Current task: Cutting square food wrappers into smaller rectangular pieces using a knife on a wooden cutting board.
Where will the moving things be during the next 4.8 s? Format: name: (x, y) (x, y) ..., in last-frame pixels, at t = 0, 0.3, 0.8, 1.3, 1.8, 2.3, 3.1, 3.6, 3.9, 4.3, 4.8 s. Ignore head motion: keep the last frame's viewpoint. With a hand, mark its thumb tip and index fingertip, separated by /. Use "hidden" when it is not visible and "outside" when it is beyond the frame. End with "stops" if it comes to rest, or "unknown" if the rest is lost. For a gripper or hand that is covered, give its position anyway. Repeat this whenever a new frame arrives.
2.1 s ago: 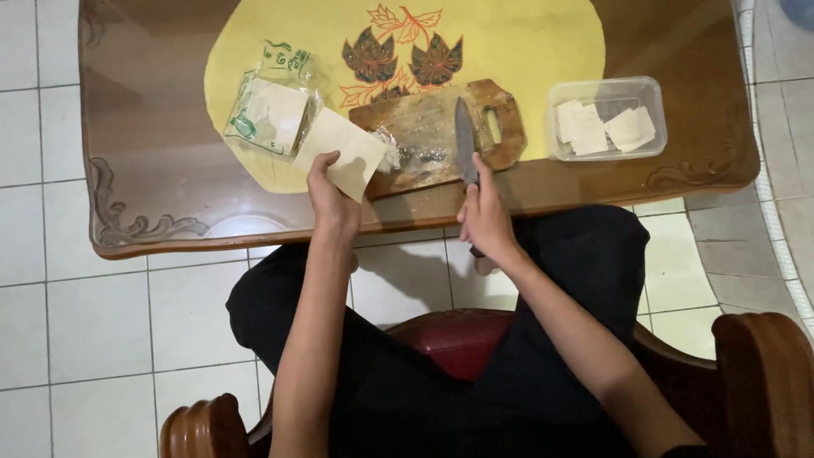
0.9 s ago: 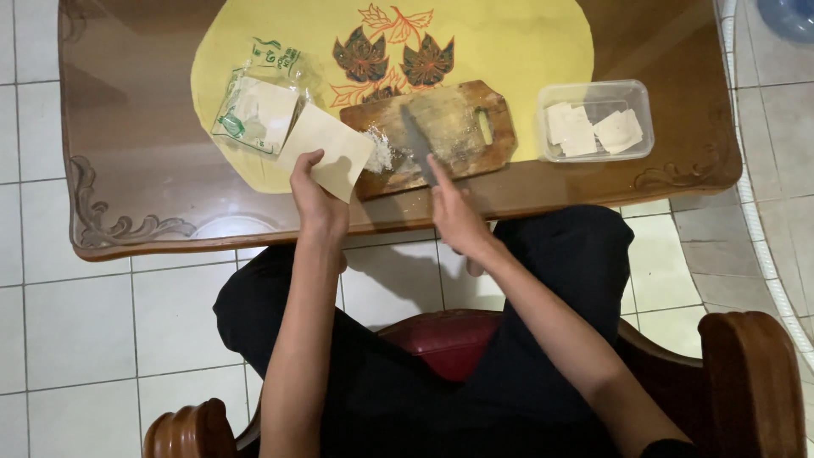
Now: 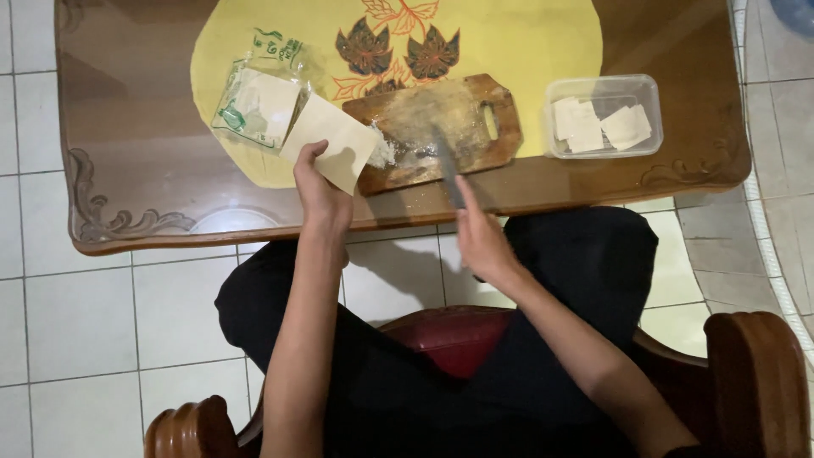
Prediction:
kitchen knife with dark handle: (449, 169) (451, 147) (464, 161) (430, 154) (402, 161) (399, 167) (418, 149) (419, 154) (460, 132) (511, 115) (508, 105)
pale square food wrapper: (331, 141) (322, 145) (319, 142) (319, 141) (325, 137) (328, 145) (336, 139) (333, 138) (346, 135) (445, 132) (448, 136)
left hand: (327, 143)/(330, 141) (317, 146)/(322, 143) (318, 149)/(319, 141) (321, 151)/(321, 141) (320, 150)/(326, 144) (324, 146)/(323, 144) (335, 138)/(328, 139) (334, 140)/(319, 141) (345, 141)/(333, 140) (438, 136)/(415, 97) (420, 161)/(423, 103)
right hand: (466, 216)/(460, 179) (466, 196)/(462, 157) (476, 208)/(469, 169) (447, 202)/(444, 167) (413, 206)/(412, 173) (408, 211)/(408, 178) (429, 196)/(426, 159) (434, 200)/(426, 163) (473, 176)/(474, 145) (516, 162)/(523, 128) (495, 159)/(516, 114)

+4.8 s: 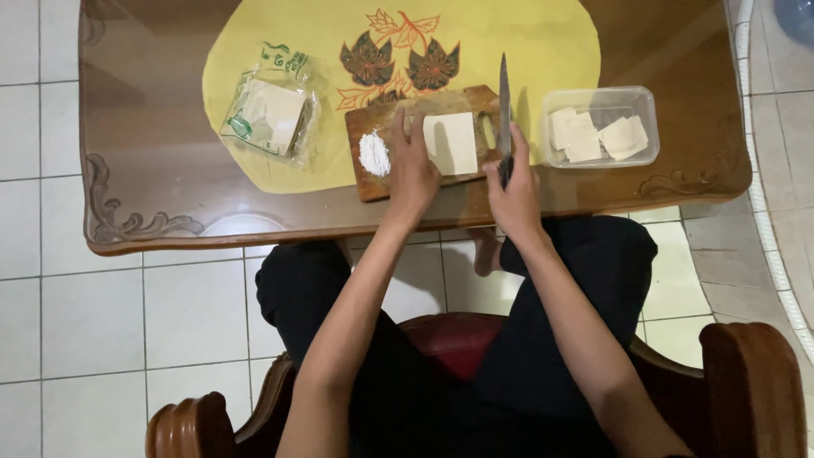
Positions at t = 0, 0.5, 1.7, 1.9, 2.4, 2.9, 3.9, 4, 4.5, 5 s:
kitchen knife with dark handle: (505, 114) (487, 116) (443, 144) (442, 143) (443, 143) (443, 144) (444, 146) (444, 147) (443, 136) (441, 139)
left hand: (421, 168)/(423, 113) (430, 181)/(430, 148) (434, 172)/(434, 151) (434, 171)/(439, 150) (430, 176)/(440, 147) (429, 175)/(440, 147) (433, 172)/(438, 140) (432, 170)/(438, 140) (437, 168)/(436, 140) (440, 162)/(435, 140)
right hand: (494, 166)/(514, 123) (483, 169)/(497, 120) (438, 211)/(450, 157) (433, 215)/(450, 160) (435, 220)/(451, 164) (434, 218)/(450, 164) (444, 215)/(450, 166) (444, 215)/(450, 165) (443, 202)/(449, 150) (442, 207)/(448, 153)

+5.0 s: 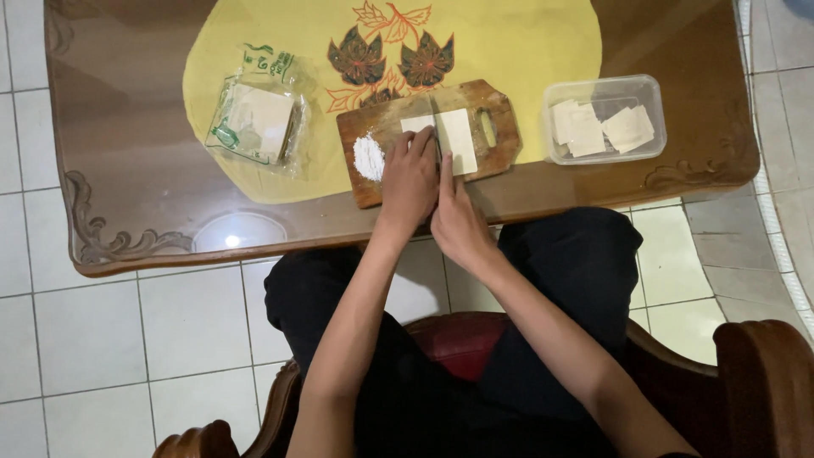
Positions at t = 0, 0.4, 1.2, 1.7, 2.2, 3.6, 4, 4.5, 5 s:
left hand: (439, 162)/(433, 138) (431, 165)/(435, 139) (437, 162)/(436, 136) (428, 177)/(434, 138) (433, 178)/(435, 137) (437, 178)/(432, 136) (432, 178)/(434, 134) stops
right hand: (444, 210)/(448, 153) (444, 205)/(448, 149) (443, 212)/(449, 158) (445, 207)/(449, 152) (450, 220)/(454, 167) (449, 225)/(453, 168) (446, 221)/(445, 161) stops

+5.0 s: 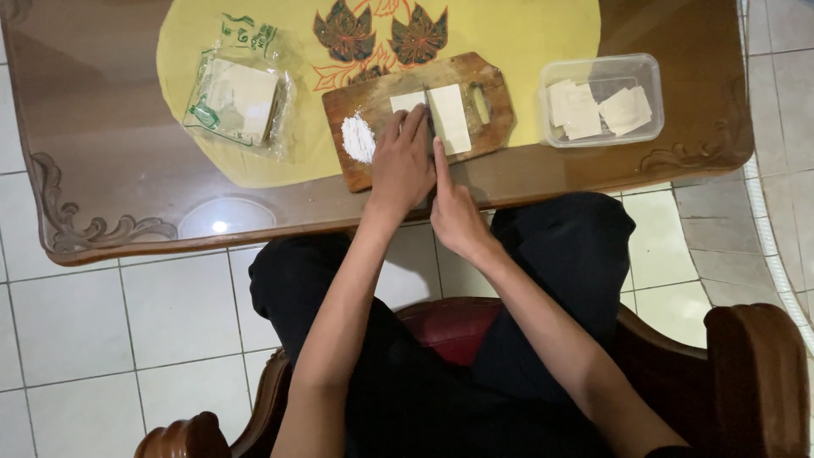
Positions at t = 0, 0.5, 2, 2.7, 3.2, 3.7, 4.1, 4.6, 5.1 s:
kitchen knife with dark handle: (432, 127) (433, 128) (460, 167) (477, 133) (478, 138) (481, 138) (479, 138) (490, 142) (496, 143)
pale square food wrapper: (430, 122) (432, 123) (434, 124) (430, 125) (431, 125) (454, 144) (453, 127) (454, 128) (448, 133)
left hand: (422, 160)/(425, 115) (422, 160)/(425, 115) (419, 145)/(423, 110) (418, 139)/(402, 99) (396, 114)/(392, 94) (445, 116)/(452, 108) (443, 112)/(441, 85) (439, 119)/(443, 89) (420, 115)/(423, 91)
right hand: (441, 201)/(438, 141) (442, 203)/(438, 144) (460, 234)/(468, 176) (482, 196)/(485, 142) (483, 200)/(485, 145) (483, 199)/(485, 143) (485, 200)/(485, 144) (489, 191)/(502, 139) (494, 191)/(508, 142)

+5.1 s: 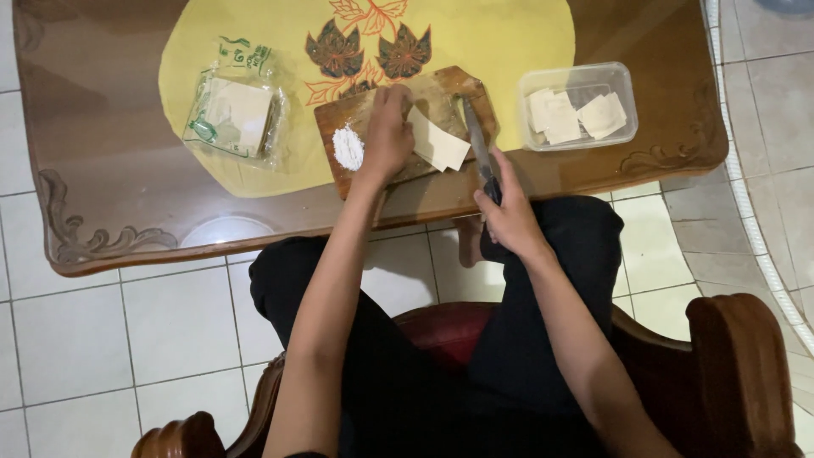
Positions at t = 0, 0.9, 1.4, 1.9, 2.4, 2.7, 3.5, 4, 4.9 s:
kitchen knife with dark handle: (480, 148) (474, 154) (459, 149) (464, 150) (458, 150) (458, 150) (461, 151) (459, 148) (431, 153)
pale square food wrapper: (436, 141) (431, 155) (412, 139) (422, 138) (425, 138) (425, 138) (425, 138) (425, 137) (417, 140)
left hand: (409, 125)/(411, 102) (417, 179)/(401, 149) (406, 160)/(390, 136) (411, 155)/(404, 133) (416, 160)/(413, 120) (414, 160)/(416, 124) (416, 156)/(420, 128) (417, 155)/(421, 135) (413, 184)/(420, 155)
right hand: (479, 193)/(491, 147) (480, 208)/(482, 167) (469, 196)/(468, 157) (473, 196)/(474, 154) (465, 197)/(467, 151) (463, 197)/(466, 152) (467, 194)/(466, 153) (470, 193)/(469, 160) (450, 203)/(439, 166)

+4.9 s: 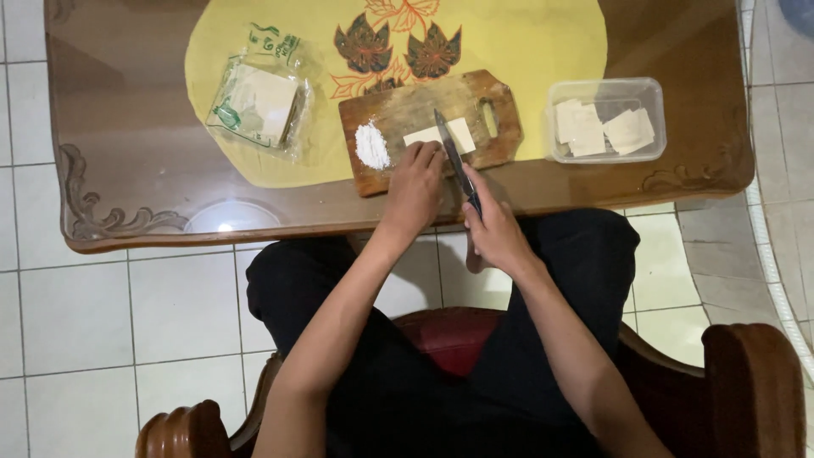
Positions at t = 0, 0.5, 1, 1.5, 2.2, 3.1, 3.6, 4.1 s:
kitchen knife with dark handle: (454, 156) (450, 153) (450, 150) (448, 151) (445, 150) (441, 133) (442, 136) (452, 157)
right hand: (469, 208)/(461, 170) (467, 210)/(457, 170) (473, 208)/(460, 165) (468, 208)/(458, 168) (464, 206)/(454, 169) (455, 191)/(446, 149) (455, 191)/(448, 153) (463, 209)/(455, 173)

